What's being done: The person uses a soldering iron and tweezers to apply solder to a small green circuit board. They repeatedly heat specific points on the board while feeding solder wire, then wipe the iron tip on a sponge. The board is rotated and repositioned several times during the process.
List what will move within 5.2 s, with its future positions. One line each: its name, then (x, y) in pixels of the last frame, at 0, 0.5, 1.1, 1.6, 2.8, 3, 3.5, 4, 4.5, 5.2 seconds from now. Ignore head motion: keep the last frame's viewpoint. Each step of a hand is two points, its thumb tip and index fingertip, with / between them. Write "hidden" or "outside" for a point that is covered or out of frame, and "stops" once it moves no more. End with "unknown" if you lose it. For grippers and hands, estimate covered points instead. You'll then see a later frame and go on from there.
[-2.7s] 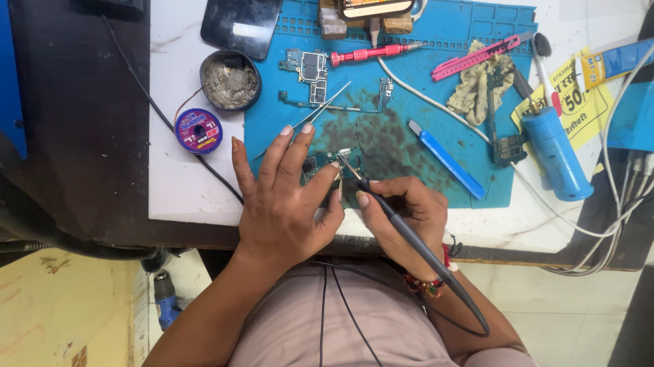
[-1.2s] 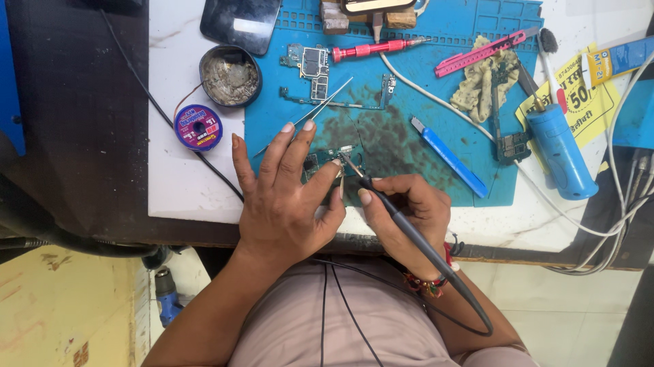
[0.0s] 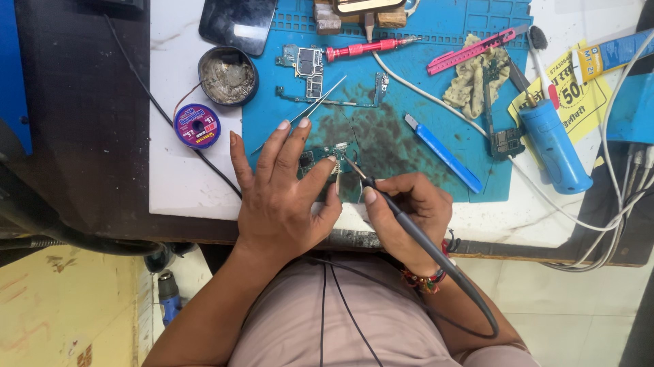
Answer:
soldering iron with grey handle: (403, 219) (402, 219) (403, 220) (404, 217) (401, 217) (401, 216) (419, 218) (464, 205) (448, 208) (447, 202)
metal tweezers: (312, 107) (312, 107) (312, 107) (312, 107) (312, 107) (312, 107) (312, 107) (312, 107) (309, 109) (124, 71)
left hand: (334, 185)/(329, 163) (334, 186)/(329, 164) (334, 185)/(329, 165) (334, 185)/(329, 165) (333, 185)/(329, 163) (334, 184)/(329, 164) (330, 186)/(323, 158) (341, 184)/(330, 159) (298, 129)/(293, 110) (159, 72)/(138, 57)
right hand: (370, 190)/(381, 188) (369, 190)/(378, 189) (371, 190)/(381, 190) (373, 188)/(383, 186) (369, 188)/(378, 186) (370, 189)/(378, 186) (390, 188)/(393, 174) (436, 166)/(460, 148) (422, 167)/(438, 152) (418, 164)/(434, 149)

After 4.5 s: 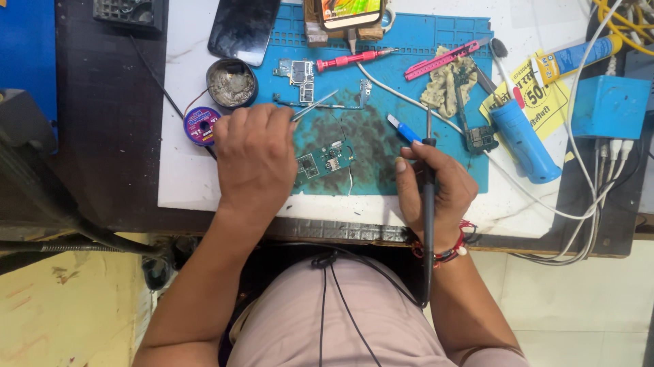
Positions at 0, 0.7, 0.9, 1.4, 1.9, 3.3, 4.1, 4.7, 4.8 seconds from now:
metal tweezers: (302, 112) (150, 76) (141, 99) (181, 75) (150, 76) (166, 77) (162, 82) (164, 77) (159, 78)
round black flux tin: (231, 83) (231, 83) (231, 83) (231, 83) (231, 83) (234, 72) stops
left hand: (293, 128)/(289, 112) (178, 76)/(163, 63) (177, 99)/(156, 87) (199, 75)/(188, 65) (176, 62)/(167, 60) (189, 70)/(187, 72) stops

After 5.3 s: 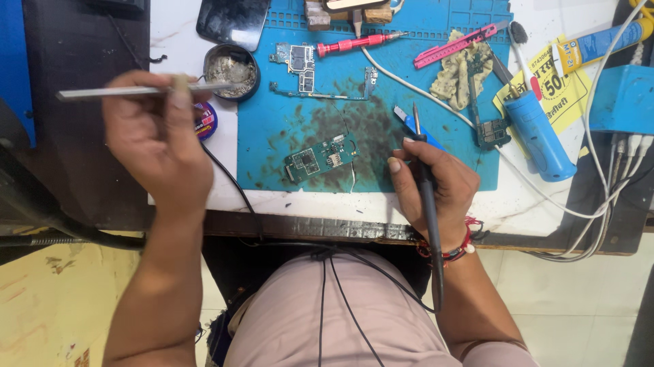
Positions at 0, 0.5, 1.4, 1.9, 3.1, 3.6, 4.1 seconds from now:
soldering iron with grey handle: (427, 191) (398, 212) (390, 214) stops
metal tweezers: (141, 92) (286, 170) (297, 175) stops
left hand: (182, 87)/(172, 86) (303, 163)/(294, 159) (312, 168)/(305, 163) stops
right hand: (397, 160)/(410, 144) (373, 186)/(383, 176) (363, 186)/(374, 181) stops

